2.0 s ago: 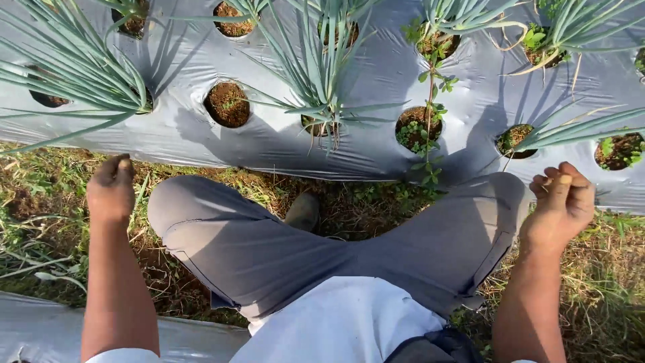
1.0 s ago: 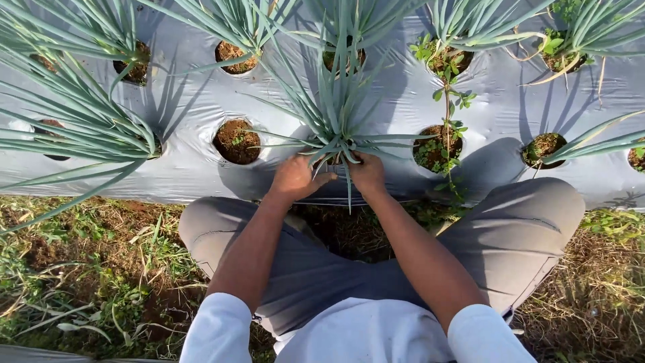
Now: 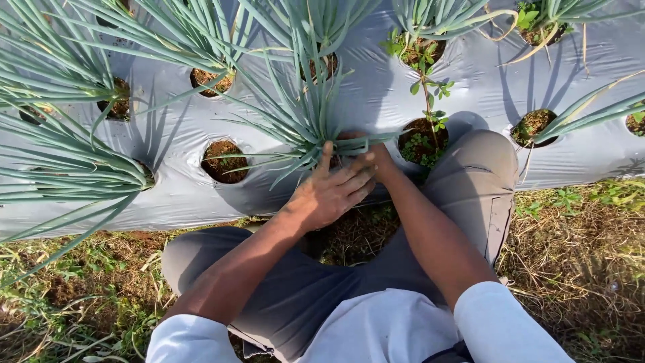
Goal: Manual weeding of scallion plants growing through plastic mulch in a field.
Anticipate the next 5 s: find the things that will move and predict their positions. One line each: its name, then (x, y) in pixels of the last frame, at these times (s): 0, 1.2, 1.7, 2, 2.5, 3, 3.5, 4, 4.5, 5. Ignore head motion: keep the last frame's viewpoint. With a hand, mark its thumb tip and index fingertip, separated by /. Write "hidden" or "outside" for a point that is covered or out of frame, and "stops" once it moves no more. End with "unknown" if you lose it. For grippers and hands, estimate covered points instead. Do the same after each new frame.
left hand: (361, 190)/(373, 178) (318, 167)/(315, 165) (319, 176)/(318, 173) (319, 179)/(322, 176) (317, 183)/(320, 169) (312, 142)/(310, 138) (303, 122)/(303, 123) (305, 119)/(301, 122) (307, 103)/(310, 90) (183, 107)/(172, 92)
right hand: (347, 136)/(346, 144) (358, 127)/(356, 131) (336, 129)/(334, 137) (336, 145)/(331, 151) (332, 151)/(333, 144) (347, 190)/(351, 175) (335, 155)/(343, 150) (335, 219)/(333, 210) (332, 171)/(328, 176) (321, 228)/(322, 219)

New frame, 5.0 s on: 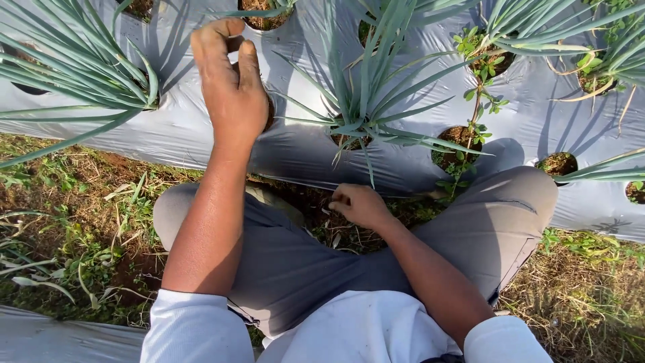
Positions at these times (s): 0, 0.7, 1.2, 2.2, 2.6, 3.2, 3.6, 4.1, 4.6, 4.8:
left hand: (249, 46)/(242, 25) (317, 129)/(299, 116) (328, 116)/(307, 117) (349, 136)/(343, 127) (348, 130)/(342, 137) (331, 153)/(317, 154) (344, 135)/(347, 138) (350, 130)/(347, 137) (327, 145)/(323, 149) (291, 132)/(288, 141)
right hand: (332, 213)/(334, 204) (338, 153)/(340, 156) (327, 145)/(334, 126) (360, 166)/(357, 159) (363, 165)/(362, 160) (345, 166)/(345, 142) (368, 155)/(372, 133) (364, 164)/(361, 158) (378, 155)/(378, 147) (396, 130)/(396, 130)

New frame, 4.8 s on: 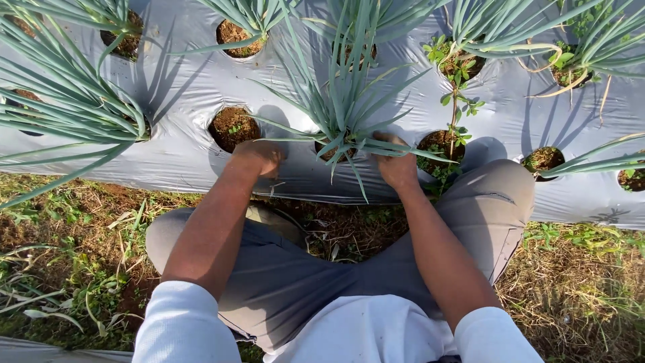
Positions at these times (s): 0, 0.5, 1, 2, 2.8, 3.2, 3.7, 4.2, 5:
left hand: (279, 154)/(277, 162) (322, 88)/(337, 84) (278, 97)/(340, 87) (296, 108)/(332, 155) (292, 107)/(306, 149) (297, 99)/(308, 147) (302, 102)/(311, 144) (279, 75)/(339, 117) (359, 81)/(349, 85)
right hand: (376, 143)/(376, 142) (352, 140)/(362, 105) (320, 149)/(361, 100) (352, 117)/(349, 117) (395, 107)/(388, 95) (356, 140)/(344, 121) (353, 147)/(349, 140) (352, 241)/(358, 243) (386, 68)/(382, 82)

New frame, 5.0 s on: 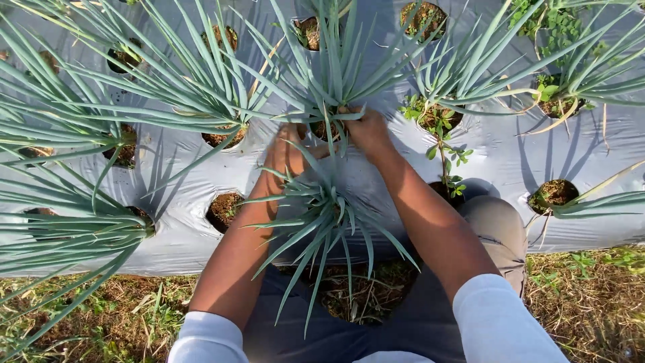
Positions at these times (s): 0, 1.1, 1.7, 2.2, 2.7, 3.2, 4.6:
left hand: (314, 128)/(308, 133) (315, 125)/(320, 112) (315, 133)/(316, 129) (312, 139)/(311, 142) (314, 134)/(310, 138) (302, 152)/(307, 156) (253, 184)/(235, 159)
right hand: (344, 108)/(346, 120) (349, 123)/(350, 128) (350, 111)/(352, 99) (354, 112)/(353, 115) (335, 118)/(345, 122) (356, 170)/(373, 177) (281, 143)/(280, 134)

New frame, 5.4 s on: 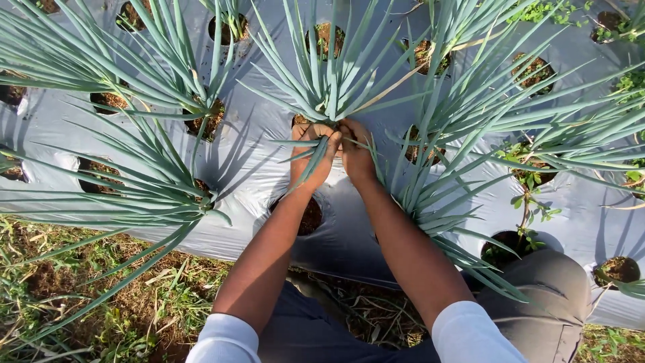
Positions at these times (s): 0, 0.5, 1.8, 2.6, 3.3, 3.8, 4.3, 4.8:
long dried tan scallion leaf: (388, 91) (373, 93) (305, 185) hidden hidden hidden hidden hidden
left hand: (340, 139)/(332, 139) (325, 133)/(320, 131) (325, 135)/(314, 125) (313, 135)/(307, 125) (309, 130)/(309, 125) (318, 143)/(317, 139) (314, 143)/(321, 126) (310, 126)/(302, 110)
right hand: (342, 126)/(338, 123) (346, 122)/(349, 132) (314, 203)/(315, 208) (322, 145)/(319, 125) (325, 148)/(325, 119) (323, 151)/(318, 122) (326, 155)/(318, 132) (331, 156)/(319, 122)

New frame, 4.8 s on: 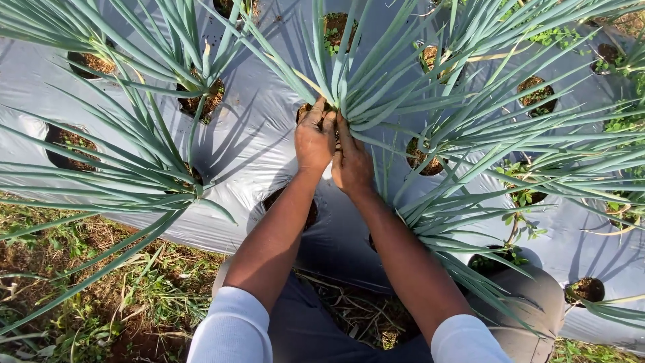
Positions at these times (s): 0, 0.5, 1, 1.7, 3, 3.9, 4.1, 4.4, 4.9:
green scallion leaf with pale yellow base: (305, 82) (307, 103) (320, 102) (321, 94) (333, 91) (321, 117) (326, 160) hidden hidden
left hand: (331, 117)/(325, 99) (334, 122)/(319, 117) (322, 145)/(329, 141) (334, 132)/(337, 118) (332, 135)/(334, 119) (310, 145)/(308, 143) (304, 186)/(300, 190) (323, 297)/(320, 276) (359, 251)/(347, 229)
right hand: (345, 152)/(341, 115) (343, 152)/(342, 118) (347, 149)/(346, 118) (340, 153)/(341, 123) (339, 152)/(341, 122) (348, 141)/(345, 113) (338, 131)/(331, 121) (314, 151)/(312, 139) (337, 285)/(331, 274)

